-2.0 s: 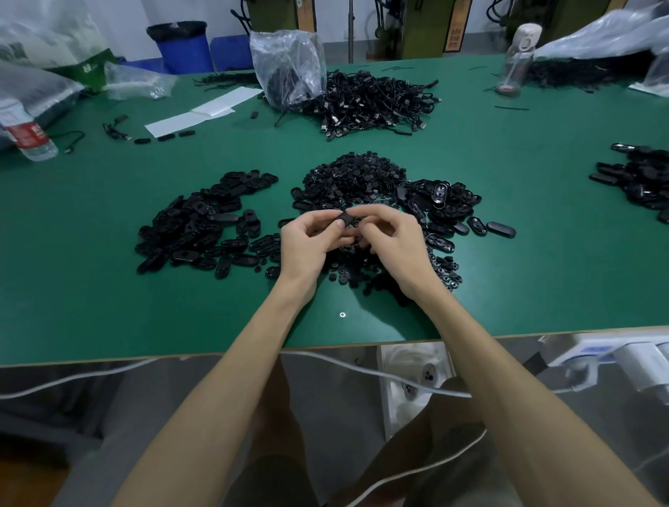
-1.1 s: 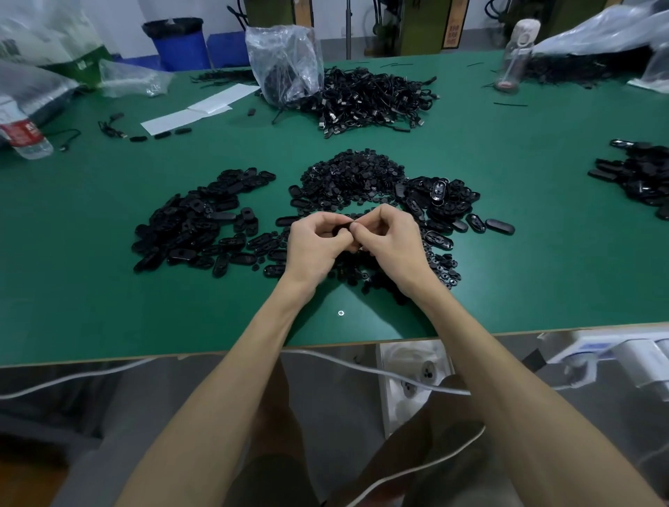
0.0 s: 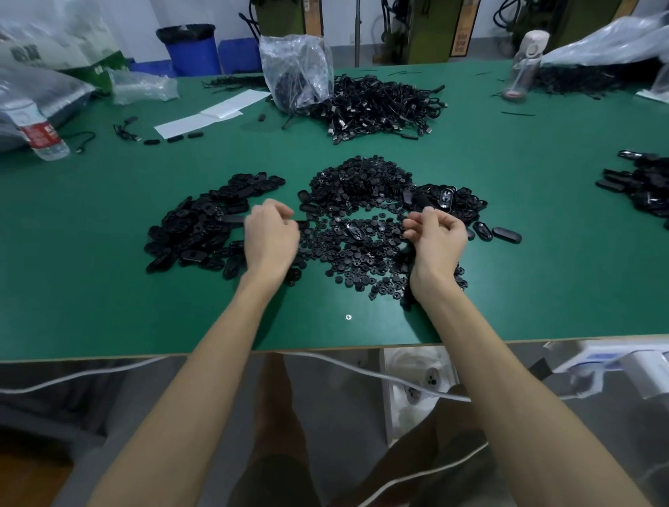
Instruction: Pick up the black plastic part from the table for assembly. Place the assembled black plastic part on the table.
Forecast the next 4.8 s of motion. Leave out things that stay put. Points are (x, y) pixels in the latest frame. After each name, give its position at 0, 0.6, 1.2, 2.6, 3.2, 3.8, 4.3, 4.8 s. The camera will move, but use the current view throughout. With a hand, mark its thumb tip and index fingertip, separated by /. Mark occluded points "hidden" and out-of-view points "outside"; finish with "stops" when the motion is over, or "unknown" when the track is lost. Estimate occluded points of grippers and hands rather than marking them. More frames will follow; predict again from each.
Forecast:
left hand: (282, 223)/(287, 212) (255, 220)/(254, 232) (278, 207)/(276, 206) (348, 227)/(349, 212) (350, 226)/(353, 214) (355, 230)/(355, 215) (347, 226)/(349, 210) (341, 216)/(337, 219)
right hand: (428, 212)/(429, 215) (422, 216)/(465, 199) (372, 231)/(380, 221) (374, 225)/(373, 214) (370, 224)/(369, 215) (372, 222)/(374, 215) (365, 225)/(364, 218) (361, 226)/(366, 221)

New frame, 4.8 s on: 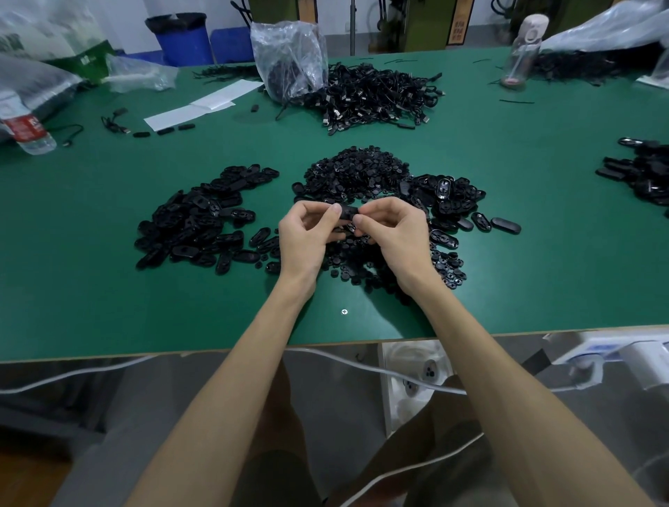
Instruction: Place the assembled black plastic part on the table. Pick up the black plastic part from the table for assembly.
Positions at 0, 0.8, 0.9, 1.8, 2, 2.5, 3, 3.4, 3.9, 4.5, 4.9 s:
black oval plastic part: (347, 212) (354, 216) (354, 218) (354, 218) (353, 219) (347, 223) (350, 219) (353, 211) (446, 195) hidden hidden
black oval plastic part: hidden hidden hidden hidden hidden hidden hidden hidden hidden (297, 191) (325, 206)
left hand: (336, 208)/(332, 212) (346, 219)/(346, 212) (348, 222)/(351, 212) (356, 227)/(355, 220) (356, 227)/(355, 219) (348, 231)/(350, 222) (352, 227)/(350, 219) (348, 217)/(347, 207) (245, 214)/(239, 204) (296, 195)/(294, 184) (330, 213)/(327, 204)
right hand: (356, 219)/(361, 213) (359, 219)/(362, 217) (360, 217)/(362, 216) (360, 213)/(364, 221) (360, 215)/(362, 219) (354, 219)/(359, 223) (360, 217)/(361, 219) (362, 213)/(363, 210) (432, 210)/(443, 209) (426, 205)/(473, 207) (376, 228)/(375, 211)

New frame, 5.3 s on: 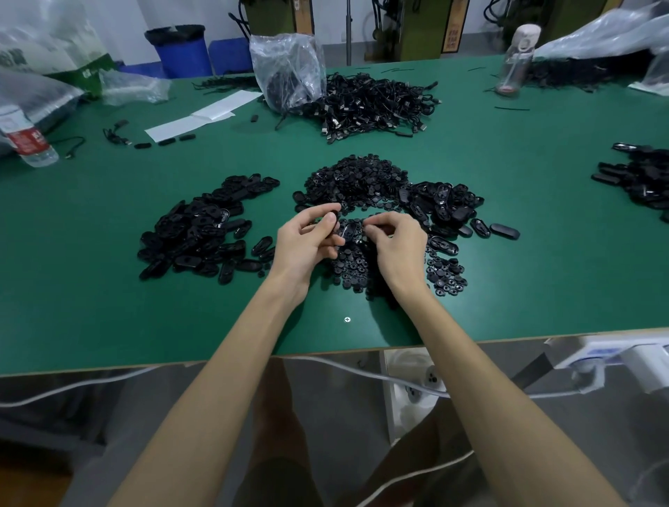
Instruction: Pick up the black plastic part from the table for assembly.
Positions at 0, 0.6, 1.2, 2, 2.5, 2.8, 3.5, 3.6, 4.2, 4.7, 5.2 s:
black oval plastic part: (334, 216) (346, 216) (340, 218) (353, 216) (357, 214) (352, 217) (345, 218) (344, 219) (343, 223) (346, 214) (352, 221)
left hand: (333, 220)/(338, 210) (342, 213)/(356, 211) (341, 223)/(353, 219) (352, 227)/(355, 213) (353, 227)/(350, 218) (345, 217)/(349, 220) (343, 221)/(346, 210) (342, 220)/(344, 212) (334, 216)/(337, 219) (335, 218)/(340, 220) (344, 222)/(347, 223)
right hand: (371, 226)/(366, 224) (390, 215)/(382, 210) (394, 218)/(385, 209) (382, 214)/(381, 209) (370, 218)/(369, 215) (364, 221)/(365, 217) (366, 222)/(366, 217) (367, 223)/(365, 210) (368, 218)/(370, 216) (361, 222)/(364, 219) (361, 222)/(361, 221)

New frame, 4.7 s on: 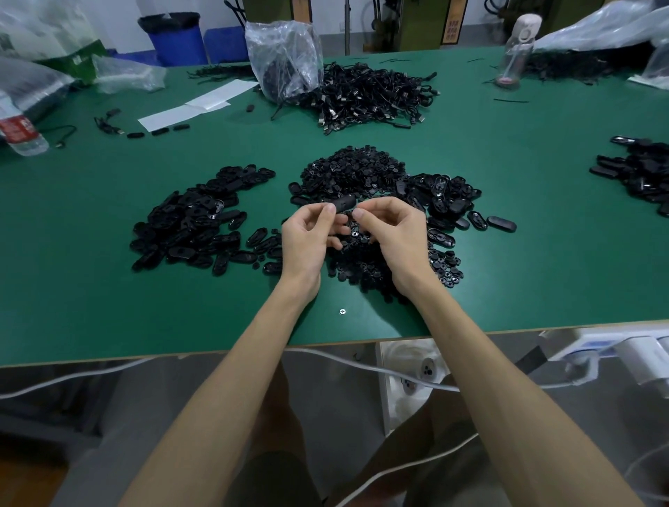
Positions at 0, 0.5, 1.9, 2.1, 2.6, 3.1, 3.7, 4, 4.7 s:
black oval plastic part: (342, 205) (348, 212) (351, 215) (353, 212) (355, 212) (355, 213) (354, 212) (353, 215) (349, 213)
left hand: (331, 209)/(336, 211) (340, 214)/(344, 214) (343, 213)/(350, 217) (346, 214)/(352, 217) (351, 218)/(358, 217) stops

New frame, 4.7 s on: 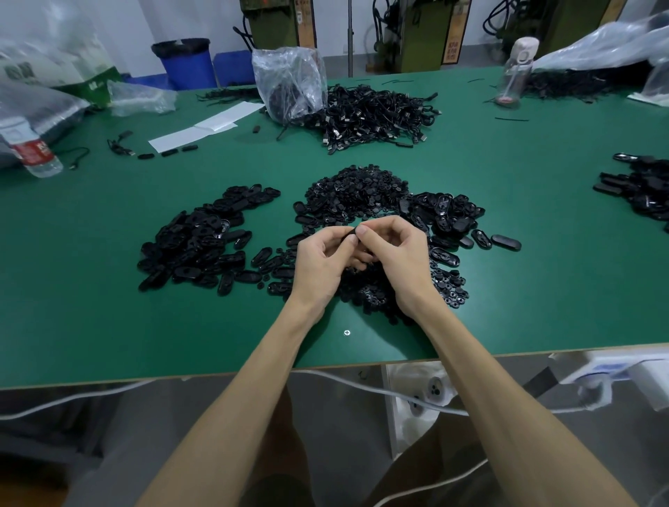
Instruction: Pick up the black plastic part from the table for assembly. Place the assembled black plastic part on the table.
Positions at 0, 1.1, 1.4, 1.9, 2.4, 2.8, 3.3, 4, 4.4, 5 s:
black oval plastic part: hidden hidden hidden (302, 222) (342, 232) (341, 230) (350, 231) (348, 233) stops
left hand: (354, 238)/(360, 234) (239, 241)/(238, 232) (244, 237)/(237, 232) (299, 227)/(303, 219) (337, 234)/(338, 224) (337, 231)/(335, 223) (353, 243)/(352, 224) (349, 244)/(349, 228) (345, 234)/(339, 234) (332, 229)/(337, 233)
right hand: (361, 231)/(362, 231) (408, 221)/(418, 215) (390, 230)/(401, 215) (358, 247)/(360, 240) (355, 251)/(354, 247) (374, 230)/(374, 225) (366, 227)/(366, 232) (369, 233)/(363, 230) (357, 238)/(360, 232) (362, 237)/(361, 232)

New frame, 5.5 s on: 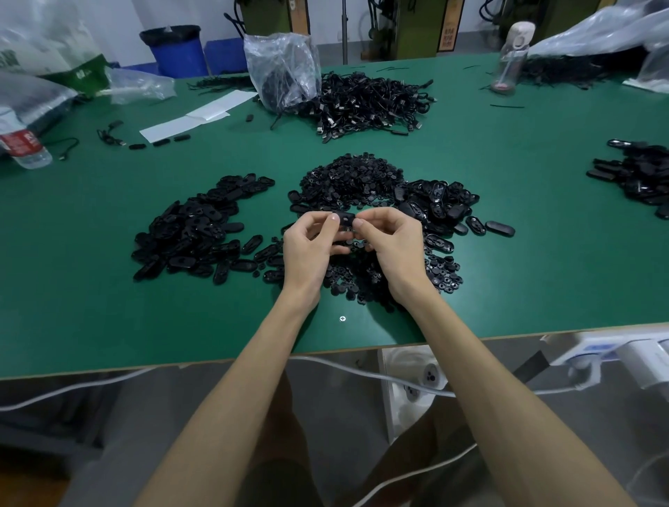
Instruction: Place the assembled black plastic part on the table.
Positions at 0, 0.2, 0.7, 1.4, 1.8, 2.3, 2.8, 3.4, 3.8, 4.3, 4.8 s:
left hand: (334, 217)/(339, 220) (339, 218)/(344, 219) (346, 221)/(351, 222) (351, 225)/(351, 224) (349, 231)/(352, 231) (349, 235)/(353, 235) (352, 229)/(355, 220) (347, 235)/(353, 232) (349, 232)/(354, 227) stops

